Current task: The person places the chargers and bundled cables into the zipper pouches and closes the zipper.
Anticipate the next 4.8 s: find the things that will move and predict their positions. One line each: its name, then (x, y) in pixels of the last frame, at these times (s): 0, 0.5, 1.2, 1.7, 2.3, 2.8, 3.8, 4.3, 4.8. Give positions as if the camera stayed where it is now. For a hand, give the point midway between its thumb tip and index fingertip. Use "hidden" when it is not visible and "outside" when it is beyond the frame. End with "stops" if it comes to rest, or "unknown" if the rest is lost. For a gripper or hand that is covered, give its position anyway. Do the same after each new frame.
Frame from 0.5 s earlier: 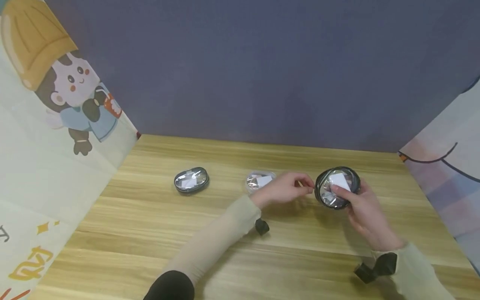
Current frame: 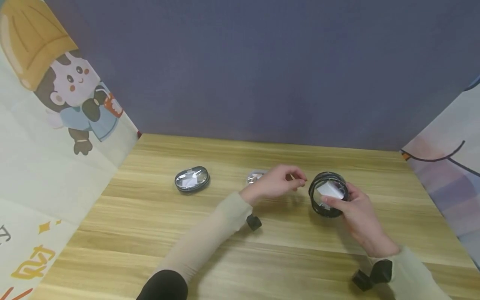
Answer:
black-trimmed clear zipper pouch with charger: (329, 194) (323, 197) (324, 197) (324, 200) (321, 199) (316, 202) (314, 201) (310, 204) (311, 205)
left hand: (309, 183) (307, 179) (321, 193) (326, 203) (321, 197) (313, 190) (298, 188) (292, 197) (288, 195)
right hand: (329, 191) (323, 196) (327, 199) (323, 199) (320, 200) (315, 200) (316, 203) (309, 204) (311, 198)

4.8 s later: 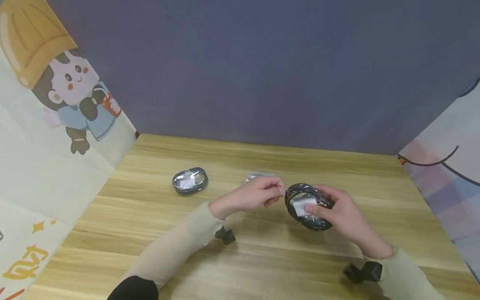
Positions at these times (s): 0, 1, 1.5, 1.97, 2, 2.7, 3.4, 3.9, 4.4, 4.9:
black-trimmed clear zipper pouch with charger: (309, 207) (309, 205) (305, 203) (308, 199) (309, 199) (305, 203) (304, 201) (306, 196) (304, 197) (307, 201)
left hand: (286, 196) (278, 196) (276, 194) (276, 192) (276, 193) (278, 198) (275, 199) (277, 203) (280, 202) (271, 197)

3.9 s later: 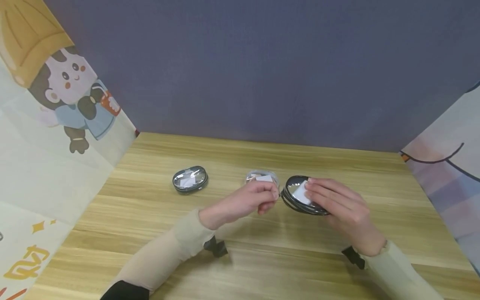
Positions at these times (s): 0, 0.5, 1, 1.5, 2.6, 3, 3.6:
left hand: (278, 203) (281, 201) (272, 197) (275, 196) (280, 195) (285, 194) (288, 191)

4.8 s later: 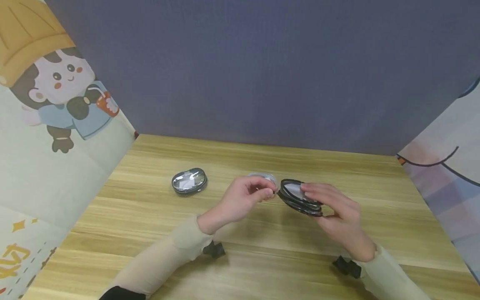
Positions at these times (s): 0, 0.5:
black-trimmed clear zipper pouch with charger: (301, 197) (289, 222)
left hand: (278, 194) (266, 214)
right hand: (308, 203) (292, 230)

